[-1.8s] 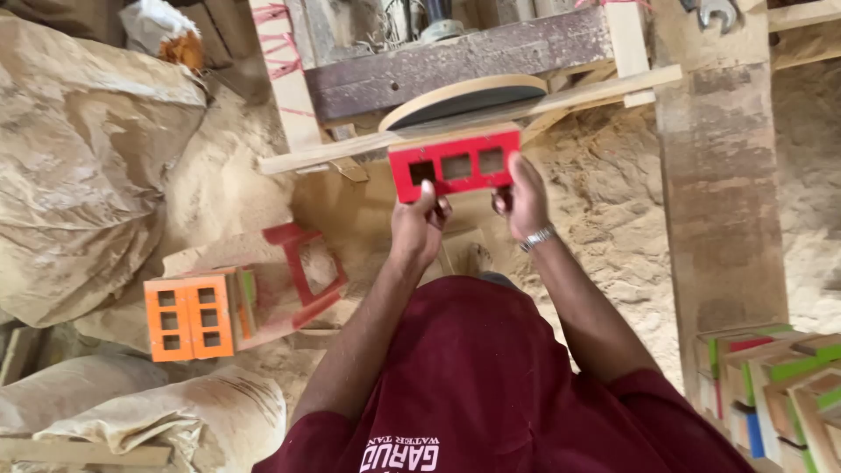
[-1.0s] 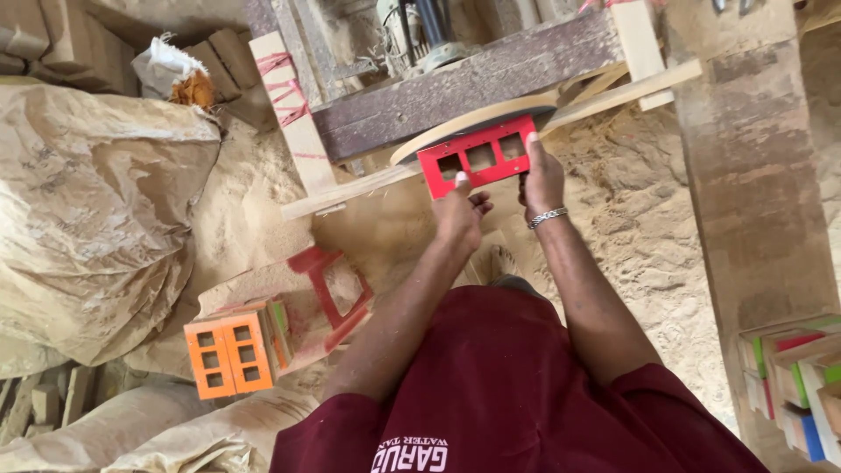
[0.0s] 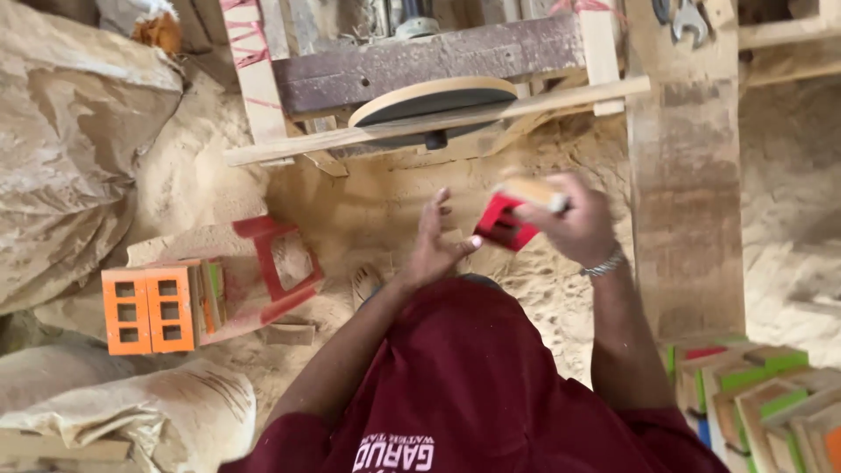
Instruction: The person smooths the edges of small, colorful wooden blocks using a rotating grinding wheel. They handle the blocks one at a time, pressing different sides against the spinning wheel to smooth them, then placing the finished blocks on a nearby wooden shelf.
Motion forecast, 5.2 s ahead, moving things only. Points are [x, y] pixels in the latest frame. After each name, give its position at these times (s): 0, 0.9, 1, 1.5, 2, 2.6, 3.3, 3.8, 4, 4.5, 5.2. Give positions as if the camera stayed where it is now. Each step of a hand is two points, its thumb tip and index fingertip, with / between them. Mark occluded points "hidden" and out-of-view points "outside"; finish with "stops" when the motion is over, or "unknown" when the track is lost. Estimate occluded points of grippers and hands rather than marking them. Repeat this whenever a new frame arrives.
red wooden block with three windows: [516, 214] [412, 180] [421, 181] [465, 171] [496, 157] [533, 155] [434, 184] [439, 166] [467, 162] [499, 147] [412, 217]
left hand: [475, 241]/[445, 195] [399, 173]/[409, 178] [407, 175]/[413, 185] [451, 159]/[456, 169] [481, 146]/[478, 158] [519, 148]/[515, 158] [418, 175]/[430, 176] [424, 156]/[425, 168] [451, 149]/[452, 163] [486, 138]/[484, 152] [380, 225]/[375, 207]
right hand: [524, 212]/[545, 188] [422, 160]/[420, 163] [434, 167]/[423, 186] [481, 154]/[466, 174] [512, 143]/[495, 158] [550, 146]/[538, 154] [454, 173]/[441, 184] [455, 151]/[442, 176] [483, 146]/[467, 167] [519, 132]/[501, 140] [458, 223]/[468, 183]

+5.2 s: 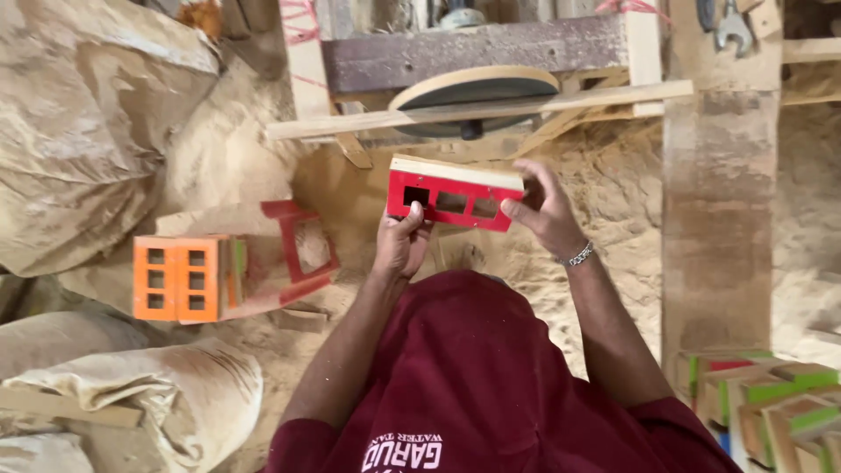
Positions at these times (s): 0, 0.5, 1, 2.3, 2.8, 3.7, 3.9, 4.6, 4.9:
red wooden block with three windows: [453, 197] [406, 144] [416, 138] [599, 105] [573, 213] [548, 234] [553, 242] [472, 169] [463, 163]
left hand: [420, 205]/[414, 188] [383, 159]/[365, 158] [393, 155]/[370, 153] [575, 127]/[543, 124] [528, 239]/[489, 173] [542, 249]/[530, 224] [525, 230]/[530, 222] [454, 166]/[470, 175] [452, 160]/[457, 165]
right hand: [503, 201]/[512, 164] [455, 134]/[449, 159] [470, 128]/[462, 159] [662, 101]/[637, 130] [596, 225]/[614, 196] [590, 218]/[557, 202] [600, 217]/[561, 204] [485, 150]/[479, 165] [475, 145]/[477, 156]

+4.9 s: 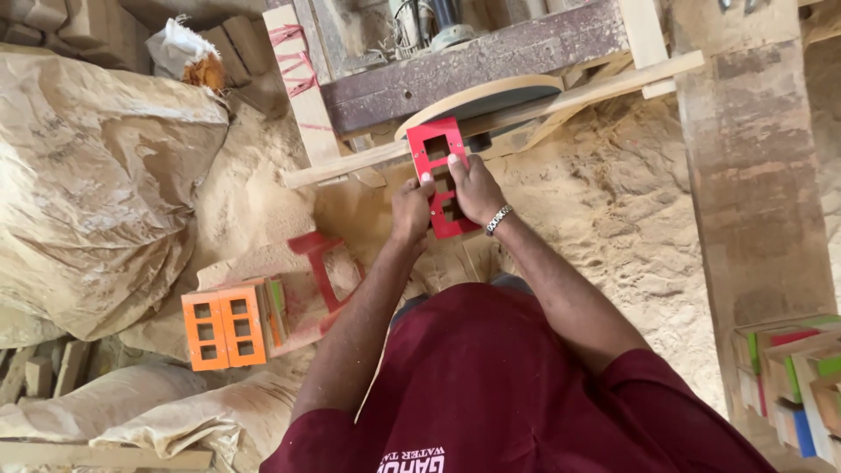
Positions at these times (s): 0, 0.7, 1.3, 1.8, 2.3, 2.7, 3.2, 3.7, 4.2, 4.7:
red wooden block with three windows: [444, 177] [522, 155] [564, 169] [534, 257] [469, 224] [460, 166] [446, 122] [522, 106] [596, 95] [798, 216]
left hand: [431, 177]/[438, 180] [508, 152]/[511, 159] [553, 185]/[544, 164] [519, 280]/[499, 238] [465, 233]/[465, 226] [430, 188]/[443, 182] [422, 131]/[430, 132] [502, 117]/[504, 121] [578, 97]/[576, 96] [737, 219]/[749, 220]
right hand: [452, 157]/[459, 165] [536, 132]/[532, 153] [580, 166]/[569, 158] [547, 284]/[544, 244] [482, 236]/[498, 210] [516, 163]/[494, 166] [494, 113]/[484, 120] [575, 95]/[564, 104] [655, 85]/[636, 91] outside/[840, 239]

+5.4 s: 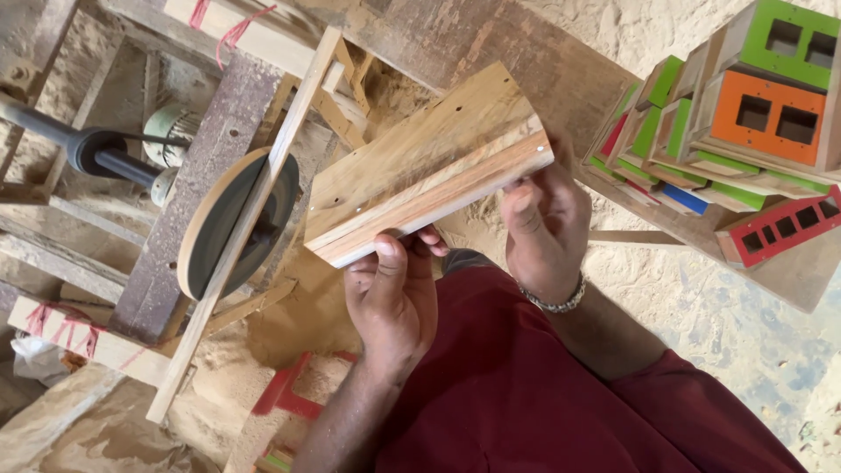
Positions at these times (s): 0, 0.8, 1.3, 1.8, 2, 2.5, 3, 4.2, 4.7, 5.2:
red wooden block with three windows: [430, 167] [336, 281] [223, 320] [222, 315] [230, 303] [259, 230] [294, 162] [619, 155] outside hidden
left hand: [383, 242]/[414, 242] [328, 342]/[337, 328] [235, 339]/[241, 334] [228, 330]/[235, 325] [240, 319]/[245, 314] [272, 247]/[280, 243] [302, 193]/[297, 187] [574, 150]/[568, 143] [537, 176]/[533, 178] [365, 316]/[384, 324]
right hand: [519, 194]/[504, 139] [356, 255]/[352, 241] [233, 283]/[241, 296] [229, 271]/[258, 295] [238, 256]/[267, 283] [265, 185]/[284, 215] [320, 115]/[316, 142] [601, 180]/[632, 129] outside [445, 165]/[434, 127]

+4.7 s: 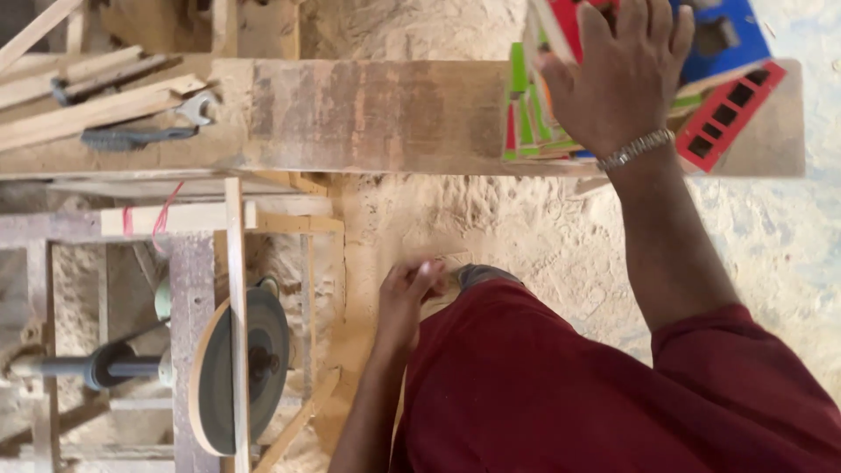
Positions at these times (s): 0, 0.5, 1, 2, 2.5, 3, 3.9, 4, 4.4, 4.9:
orange wooden block with three windows: outside outside outside [248, 405] [214, 375] [213, 390] [219, 299] [220, 287] [221, 257] [204, 243]
left hand: [430, 264]/[434, 262] [358, 422]/[380, 423] outside [271, 416]/[281, 406] [227, 401]/[232, 397] [215, 416]/[222, 410] [226, 320]/[233, 315] [227, 310]/[234, 304] [231, 275]/[239, 272] [222, 261]/[227, 259]
right hand: [555, 67]/[585, 22] [359, 277]/[339, 249] [354, 323]/[347, 307] [281, 400]/[258, 386] [207, 338]/[220, 345] [198, 353]/[222, 361] [212, 254]/[236, 265] [213, 243]/[238, 254] [214, 210]/[237, 219] [218, 192]/[240, 204]

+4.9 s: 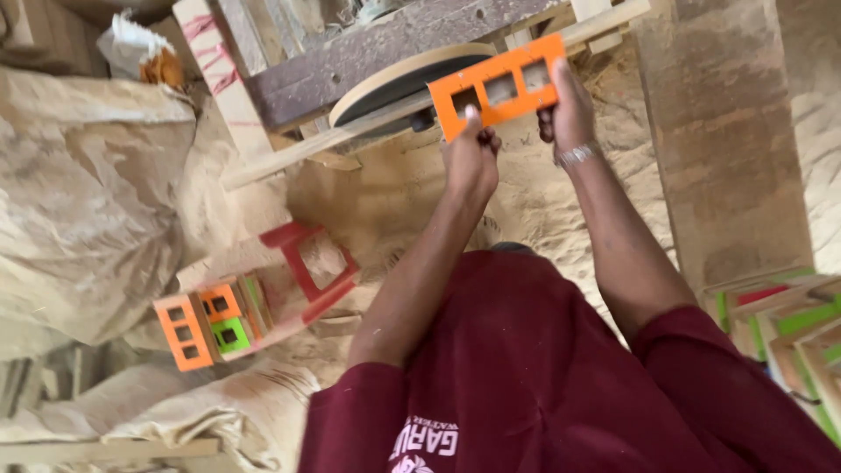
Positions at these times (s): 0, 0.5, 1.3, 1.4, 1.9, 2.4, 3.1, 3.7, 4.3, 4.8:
orange wooden block with three windows: [499, 88] [404, 177] [420, 128] [433, 125] [475, 92] [482, 145] [392, 183] [407, 163] [467, 138] [495, 120]
left hand: [475, 108]/[475, 108] [372, 206]/[368, 190] [402, 152]/[407, 150] [414, 143]/[421, 144] [456, 113]/[461, 115] [448, 178]/[443, 166] [374, 173]/[392, 170] [390, 155]/[402, 168] [449, 131]/[455, 143] [479, 105]/[478, 120]
right hand: [566, 71]/[545, 91] [463, 173]/[448, 155] [466, 98]/[462, 127] [482, 89]/[475, 118] [529, 58]/[518, 87] [522, 128]/[540, 107] [394, 158]/[382, 175] [413, 134]/[420, 170] [477, 109]/[469, 134] [511, 89]/[498, 115]

